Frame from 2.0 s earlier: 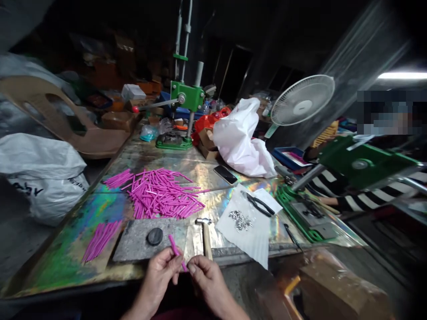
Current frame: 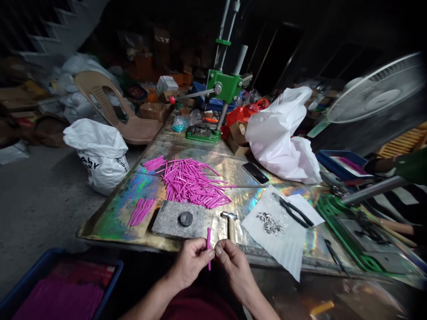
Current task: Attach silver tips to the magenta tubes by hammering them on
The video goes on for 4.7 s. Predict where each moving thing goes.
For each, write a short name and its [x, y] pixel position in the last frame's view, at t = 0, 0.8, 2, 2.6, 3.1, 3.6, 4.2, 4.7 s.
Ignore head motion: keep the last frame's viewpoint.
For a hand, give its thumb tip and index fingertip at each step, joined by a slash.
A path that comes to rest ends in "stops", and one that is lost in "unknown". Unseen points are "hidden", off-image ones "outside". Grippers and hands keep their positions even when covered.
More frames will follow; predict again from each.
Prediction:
wooden-handled hammer: [231, 230] [231, 230] [231, 230] [231, 230] [232, 233] [234, 232] [221, 213] [240, 201]
magenta tube: [209, 249] [198, 235] [170, 210] [173, 212] [179, 212] [184, 215] stops
small silver tip: [214, 248] [210, 253] [182, 219] hidden hidden hidden hidden hidden
left hand: [217, 250]/[213, 261] [205, 234]/[203, 237] [177, 211]/[176, 214] [178, 213]/[178, 215] [181, 215]/[184, 219] [183, 215]/[188, 222] stops
right hand: [216, 247]/[219, 259] [214, 248]/[216, 263] [226, 244]/[228, 258] [234, 245]/[236, 260] [230, 240]/[232, 238] [233, 238]/[231, 233] [237, 246]/[227, 214] [239, 235]/[231, 204]

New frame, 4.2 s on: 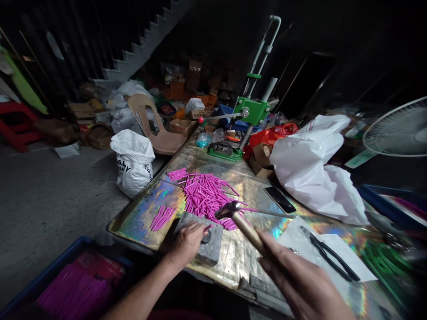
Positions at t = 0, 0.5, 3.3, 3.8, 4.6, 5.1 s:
wooden-handled hammer: [250, 233] [271, 224] [252, 260] stops
magenta tube: hidden hidden [197, 203] [218, 251] [226, 257] [226, 258]
left hand: [204, 229]/[208, 238] [203, 229]/[208, 239] [203, 203]/[202, 203] [223, 245]/[219, 245] [234, 259]/[229, 264] [235, 261]/[230, 268]
right hand: [265, 272]/[256, 236] [269, 261]/[261, 227] [247, 271]/[241, 267] [228, 268]/[224, 279] [296, 268]/[292, 269] [291, 267]/[295, 273]

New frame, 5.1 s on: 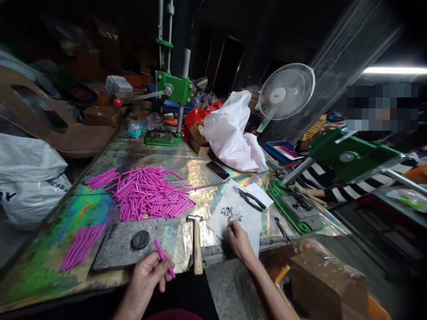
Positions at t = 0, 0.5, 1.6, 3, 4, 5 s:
magenta tube: [164, 259] [176, 265] [156, 259] [160, 260] [123, 254] [118, 241]
small silver tip: [229, 223] [197, 252] [173, 274] [175, 274] [140, 262] hidden
left hand: [171, 258]/[171, 265] [185, 265]/[184, 272] [162, 258]/[164, 261] [166, 258]/[166, 262] [130, 250]/[132, 253] [124, 242]/[127, 244]
right hand: [226, 227]/[229, 231] [197, 249]/[200, 258] [175, 269]/[180, 283] [173, 270]/[178, 283] [179, 263]/[184, 276] [195, 254]/[198, 245]

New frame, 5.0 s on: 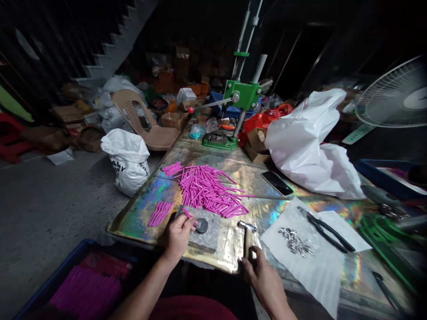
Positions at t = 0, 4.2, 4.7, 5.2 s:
magenta tube: hidden [199, 202] [219, 243] [222, 247]
left hand: [193, 218]/[195, 221] [200, 207]/[202, 206] [231, 254]/[226, 255] [231, 252]/[225, 255]
right hand: [247, 257]/[249, 250] [251, 261]/[247, 254] [225, 261]/[223, 273] [291, 246]/[288, 247]

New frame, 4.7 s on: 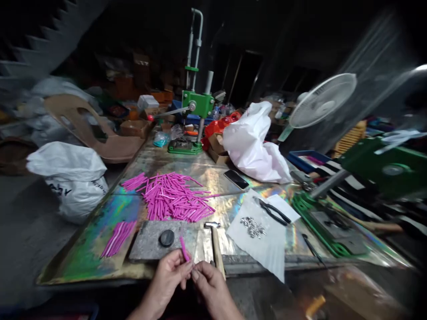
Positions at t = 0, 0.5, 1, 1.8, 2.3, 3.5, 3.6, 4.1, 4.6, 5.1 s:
wooden-handled hammer: [216, 246] [216, 246] [216, 246] [216, 246] [216, 246] [216, 246] [216, 246] [216, 246] [217, 245] [220, 238]
magenta tube: [185, 253] [189, 257] [191, 258] [196, 254] [187, 247] [181, 248] [165, 243] [151, 233] [156, 232] [164, 234]
small silver tip: hidden hidden [253, 230] [232, 247] [203, 266] [195, 264] [179, 254] [162, 240] hidden hidden
left hand: [196, 261]/[193, 264] [196, 260]/[194, 264] [197, 260]/[195, 264] [203, 254]/[203, 261] [194, 247]/[193, 249] [186, 246]/[186, 250] [172, 240]/[171, 242] [157, 231]/[157, 235] [160, 235]/[162, 237] [164, 235]/[170, 242]
right hand: [192, 271]/[191, 284] [250, 235]/[249, 237] [252, 234]/[252, 239] [234, 248]/[236, 247] [207, 265]/[209, 265] [204, 260]/[206, 262] [210, 257]/[212, 262] [215, 257]/[218, 260] [216, 256]/[218, 250] [218, 247]/[219, 244]

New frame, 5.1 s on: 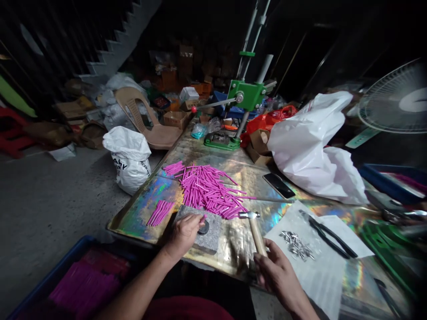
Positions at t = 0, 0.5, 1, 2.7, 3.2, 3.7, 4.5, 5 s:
wooden-handled hammer: [258, 242] [257, 219] hidden [250, 245] stops
magenta tube: hidden hidden hidden hidden hidden [183, 205] [241, 269] [231, 266]
left hand: [202, 222]/[206, 230] [201, 222]/[207, 231] [200, 222]/[205, 230] [175, 203]/[177, 205] [190, 196]/[187, 196] [179, 211]/[182, 215] [232, 277]/[231, 287] [236, 280]/[232, 281]
right hand: [256, 251]/[255, 247] [262, 254]/[258, 221] unknown

